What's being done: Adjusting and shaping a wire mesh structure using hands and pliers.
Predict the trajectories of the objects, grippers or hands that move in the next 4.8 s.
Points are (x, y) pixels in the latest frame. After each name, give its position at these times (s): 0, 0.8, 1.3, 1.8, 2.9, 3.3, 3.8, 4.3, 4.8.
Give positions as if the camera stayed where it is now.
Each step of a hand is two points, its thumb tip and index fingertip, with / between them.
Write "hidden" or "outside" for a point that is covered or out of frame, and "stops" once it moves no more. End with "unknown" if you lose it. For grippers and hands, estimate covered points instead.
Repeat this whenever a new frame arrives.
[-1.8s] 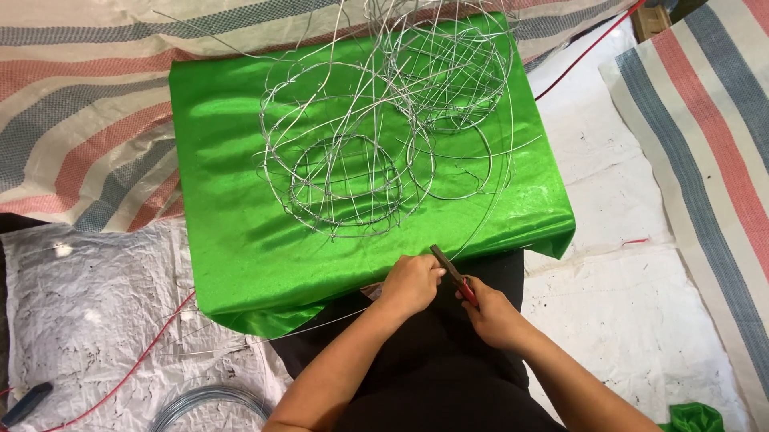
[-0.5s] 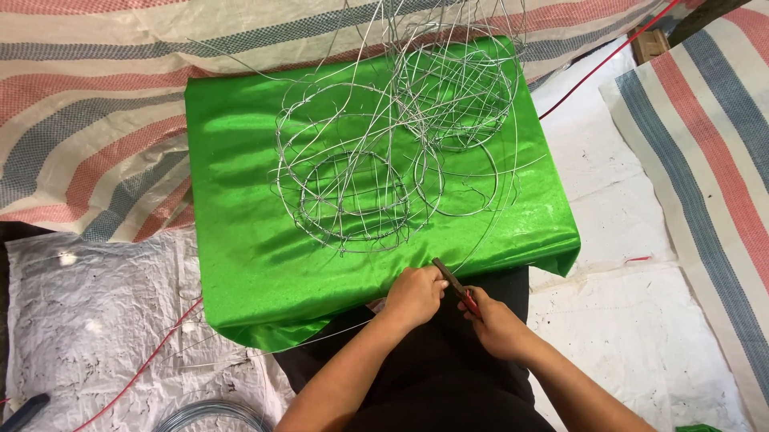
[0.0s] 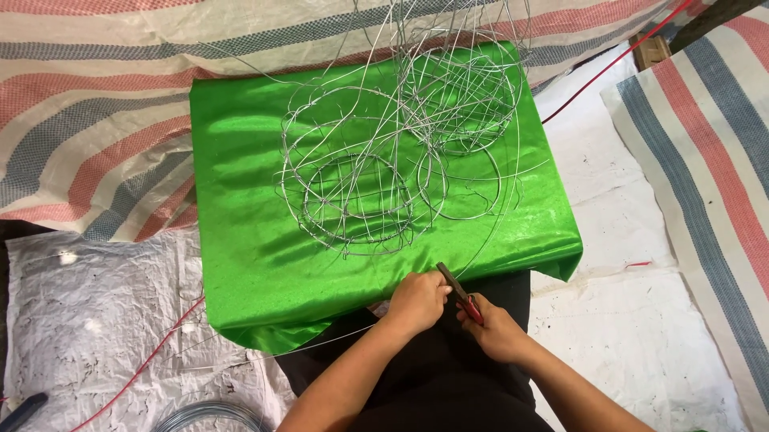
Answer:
red-handled pliers: (460, 294) (454, 292) (488, 325) (544, 251) (550, 218) (506, 209) (465, 239) stops
large open-topped wire cage: (359, 166) (359, 166) (359, 166) (359, 166) (359, 166) (359, 166) (359, 166) (359, 166) (364, 140)
long strand of silver wire: (496, 222) (498, 221) (502, 216) (502, 216) (513, 212) (540, 235) (507, 199) (494, 162) (497, 151)
left hand: (444, 288)/(441, 298) (436, 287)/(434, 295) (407, 300)/(405, 280) outside/(292, 407) (462, 266)/(464, 262) (456, 301)/(459, 304) (443, 294)/(445, 297) (331, 256)/(322, 239) (357, 233)/(343, 216)
right hand: (468, 324)/(462, 309) (464, 323)/(454, 304) (508, 354)/(492, 350) (546, 276)/(530, 251) (544, 222)/(539, 208) (506, 214)/(516, 195) (451, 284)/(439, 270) (426, 276)/(419, 273) (418, 260)/(409, 255)

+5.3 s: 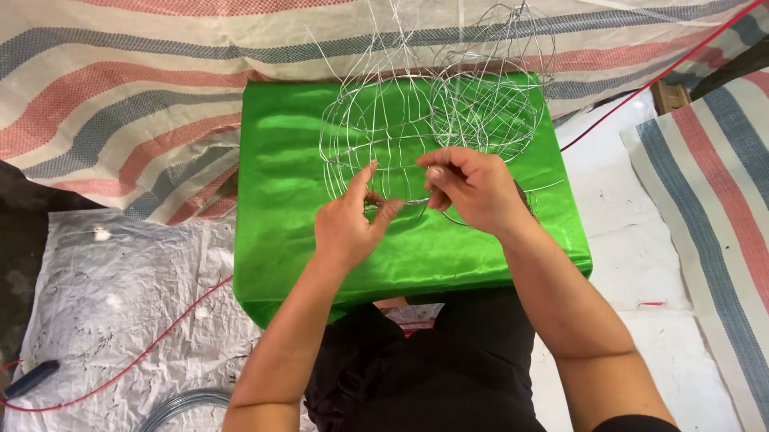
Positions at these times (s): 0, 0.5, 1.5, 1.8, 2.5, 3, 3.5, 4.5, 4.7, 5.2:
large open-topped wire cage: (387, 138) (391, 153) (411, 166) (405, 168) (408, 158) (402, 145) (402, 140) (396, 139) (392, 139) (387, 138)
long strand of silver wire: (415, 90) (414, 95) (437, 102) (438, 109) (447, 110) (453, 94) (428, 91) (422, 92) (418, 92) (427, 80)
left hand: (400, 202)/(372, 165) (426, 240)/(385, 199) (444, 255)/(405, 216) (438, 236)/(397, 193) (420, 229)/(431, 195) (412, 218)/(419, 196) (403, 206)/(366, 155) (405, 206)/(391, 209) (410, 206)/(394, 210) (402, 198)/(379, 169)
right hand: (436, 172)/(422, 166) (425, 187)/(424, 192) (441, 180)/(445, 195) (437, 181)/(432, 185) (436, 176)/(430, 178) (438, 153)/(429, 157) (423, 140)/(418, 147) (423, 144)/(416, 149) (422, 149)/(417, 153) (423, 135)/(417, 139)

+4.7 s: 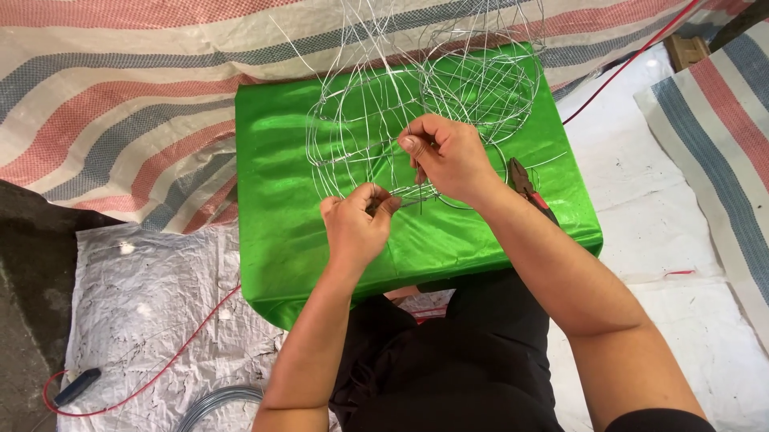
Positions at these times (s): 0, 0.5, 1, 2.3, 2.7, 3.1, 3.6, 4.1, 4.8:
long strand of silver wire: (394, 82) (401, 68) (382, 61) (393, 50) (399, 58) (395, 98) (400, 107) (400, 105) (438, 91)
left hand: (403, 198)/(389, 203) (393, 191)/(369, 164) (405, 200)/(367, 156) (422, 210)/(406, 203) (414, 204)/(402, 210) (408, 197)/(395, 206) (395, 190)/(387, 194) (395, 190)/(384, 196) (415, 198)/(410, 204)
right hand: (407, 139)/(403, 144) (404, 125)/(400, 130) (388, 120)/(384, 124) (399, 141)/(394, 124) (398, 141)/(397, 119) (414, 157)/(407, 130) (422, 243)/(416, 234) (388, 220)/(389, 206) (412, 185)/(406, 182)

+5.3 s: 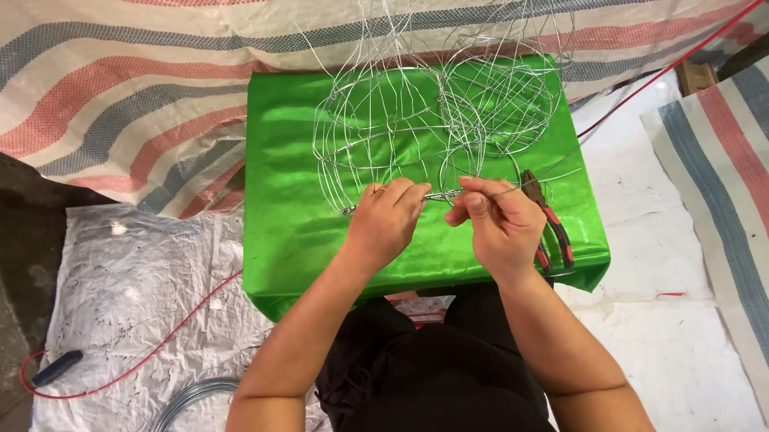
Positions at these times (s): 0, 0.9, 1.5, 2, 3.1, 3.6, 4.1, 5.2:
red-handled pliers: (544, 212) (544, 212) (544, 212) (544, 212) (544, 212) (544, 212) (544, 212) (497, 312)
large open-topped wire cage: (394, 137) (402, 139) (400, 135) (369, 144) (370, 163) (381, 190) (395, 184) (413, 216)
long strand of silver wire: (577, 138) (617, 234) (551, 196) (330, 338) (295, 394) (359, 397) (338, 369) (331, 356)
left hand: (424, 197)/(426, 186) (429, 195)/(429, 195) (426, 202)/(424, 202) (371, 232)/(369, 232) (392, 251)/(389, 255) (412, 291)/(403, 288) (389, 282)/(383, 289) (381, 285)/(376, 284)
right hand: (468, 193)/(459, 184) (456, 224)/(450, 208) (416, 213)/(414, 201) (452, 248)/(445, 230) (316, 400)/(309, 400) (425, 357)/(408, 302) (539, 246)/(565, 221) (508, 341)/(491, 315)

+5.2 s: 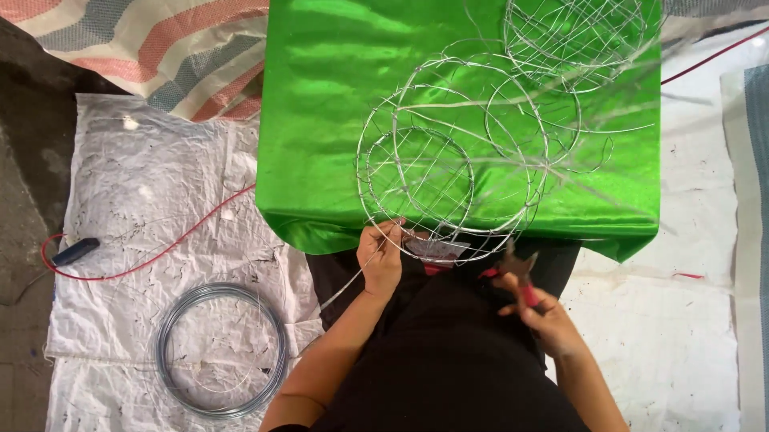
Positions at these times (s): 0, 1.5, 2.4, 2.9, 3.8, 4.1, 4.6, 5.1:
red-handled pliers: (520, 280) (481, 281) (467, 275) (465, 270) (458, 256) (457, 256) (458, 253) (463, 258)
large open-topped wire cage: (447, 162) (493, 130) (494, 132) (488, 132) (492, 142) (500, 138) (504, 141) (504, 144)
long strand of silver wire: (336, 294) (315, 244) (318, 249) (312, 248) (318, 242) (297, 249) (308, 246) (310, 246)
left hand: (399, 231)/(393, 230) (408, 197)/(395, 196) (401, 200)/(386, 203) (388, 195)/(375, 201) (406, 197)/(393, 201) (411, 197)/(396, 200) stops
right hand: (521, 310)/(507, 281) (484, 319)/(485, 318) (471, 312)/(458, 307) (466, 308)/(462, 306) (479, 290)/(432, 276) (481, 283)/(436, 269) (478, 277)/(434, 263) (479, 279)/(426, 264)

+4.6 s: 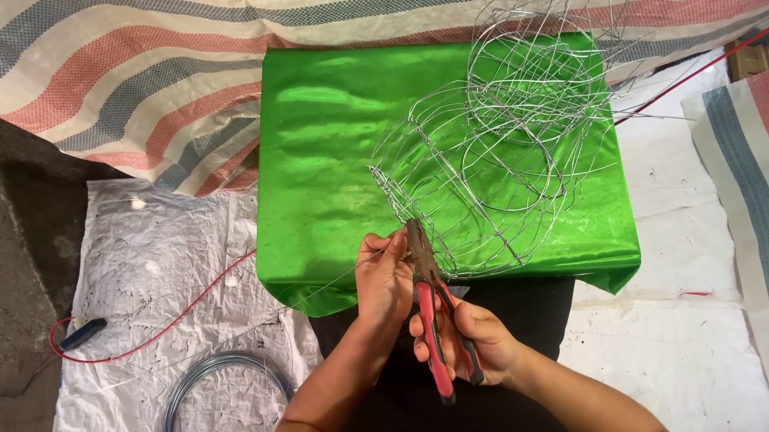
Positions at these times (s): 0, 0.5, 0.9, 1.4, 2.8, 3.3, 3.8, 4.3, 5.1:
red-handled pliers: (433, 294) (435, 299) (436, 300) (434, 293) (466, 290) (423, 307) stops
large open-topped wire cage: (469, 180) (470, 183) (468, 182) (467, 183) (463, 171) (456, 166) (453, 176) (456, 177) (454, 182)
long strand of silver wire: (300, 300) (302, 300) (282, 300) (283, 304) (300, 293) (309, 291) (302, 300) (292, 289) (275, 304)
left hand: (397, 243)/(384, 248) (396, 244)/(384, 249) (398, 246)/(384, 249) (399, 249)/(382, 257) (398, 249)/(396, 248) (387, 250)/(381, 250) (386, 249)/(378, 244) (389, 251)/(383, 242) (391, 258)/(388, 252)
right hand: (464, 311)/(422, 301) (465, 313)/(414, 303) (459, 315)/(418, 313) (438, 320)/(427, 312) (481, 316)/(474, 289) (438, 336)/(417, 325) (441, 335)/(417, 316) (436, 336)/(411, 310) (440, 335)/(415, 324)

